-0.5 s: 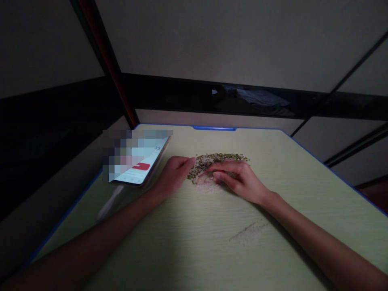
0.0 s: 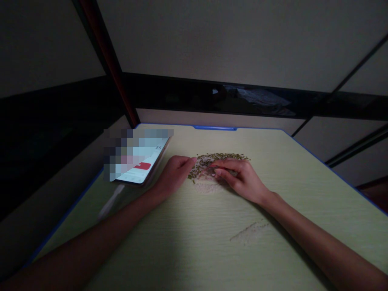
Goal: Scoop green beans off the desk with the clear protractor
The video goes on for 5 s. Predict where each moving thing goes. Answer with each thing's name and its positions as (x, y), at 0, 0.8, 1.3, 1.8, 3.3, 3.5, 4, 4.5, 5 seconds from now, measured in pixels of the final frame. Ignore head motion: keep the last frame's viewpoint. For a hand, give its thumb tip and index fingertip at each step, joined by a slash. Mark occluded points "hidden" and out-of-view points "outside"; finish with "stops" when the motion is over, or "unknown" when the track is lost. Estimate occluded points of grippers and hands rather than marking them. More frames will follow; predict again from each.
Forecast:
clear plastic protractor: (207, 171) (205, 173) (205, 172) (204, 172) (204, 174) (204, 175) (201, 176) (202, 194) (212, 220)
small batch of white rice grains: (207, 187) (207, 187) (207, 187) (207, 187) (207, 187) (207, 187) (207, 187) (207, 200) (218, 223)
right hand: (217, 172)/(207, 168) (214, 173)/(203, 171) (214, 174)/(202, 172) (213, 172)/(201, 170) (212, 175)/(198, 173) (212, 177)/(199, 175) (209, 178)/(195, 176) (211, 192)/(198, 194) (226, 215)/(212, 220)

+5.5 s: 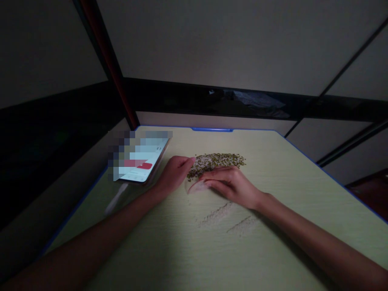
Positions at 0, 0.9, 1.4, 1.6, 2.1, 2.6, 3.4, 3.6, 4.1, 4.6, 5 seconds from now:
clear plastic protractor: (198, 185) (202, 175) (201, 171) (201, 171) (201, 172) (200, 171) (200, 175) (200, 178) (199, 180) (198, 174) (198, 174)
right hand: (206, 185)/(194, 185) (211, 176)/(197, 171) (211, 175)/(197, 168) (210, 175)/(196, 168) (210, 176)/(194, 172) (209, 175)/(195, 172) (211, 177)/(193, 176) (211, 178)/(194, 178) (211, 180)/(192, 179) (210, 175)/(193, 172) (209, 177)/(190, 174)

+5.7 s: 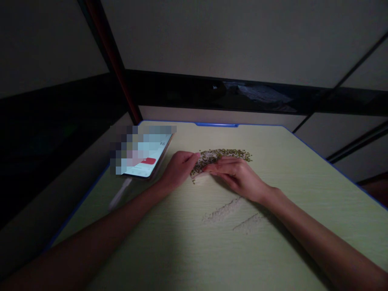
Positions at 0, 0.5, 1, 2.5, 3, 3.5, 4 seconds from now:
clear plastic protractor: (203, 172) (203, 176) (202, 174) (203, 182) (199, 185) (223, 232) (250, 189)
small batch of white rice grains: (222, 210) (222, 210) (222, 210) (222, 210) (222, 210) (229, 239) (256, 247)
right hand: (216, 174)/(197, 173) (217, 175)/(200, 176) (216, 175)/(198, 172) (217, 179)/(200, 183) (214, 184)/(195, 186) (249, 233)/(225, 242) (272, 195)/(252, 192)

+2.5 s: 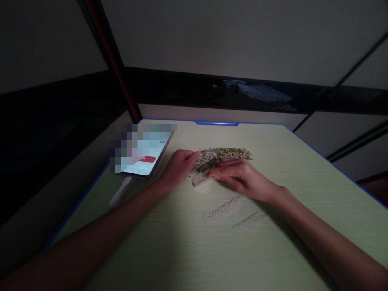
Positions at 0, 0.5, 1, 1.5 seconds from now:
clear plastic protractor: (203, 180) (199, 183) (223, 230) (250, 188)
small batch of white rice grains: (222, 209) (222, 209) (229, 237) (256, 245)
right hand: (217, 178)/(200, 182) (214, 182)/(195, 185) (249, 232)/(225, 241) (272, 193)/(252, 191)

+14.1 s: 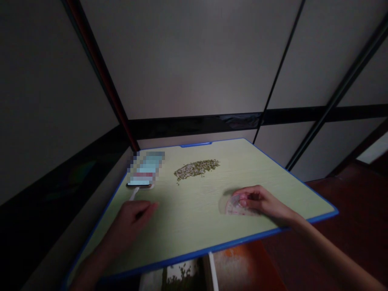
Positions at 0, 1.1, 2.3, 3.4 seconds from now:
clear plastic protractor: (237, 205) (225, 158) (221, 157) (224, 159)
left hand: (160, 203)/(144, 220) (177, 166)/(171, 176) (179, 165)/(173, 176) (179, 166)/(175, 176)
right hand: (239, 201)/(232, 198) (228, 156)/(227, 153) (224, 155)/(222, 152) (226, 157)/(224, 155)

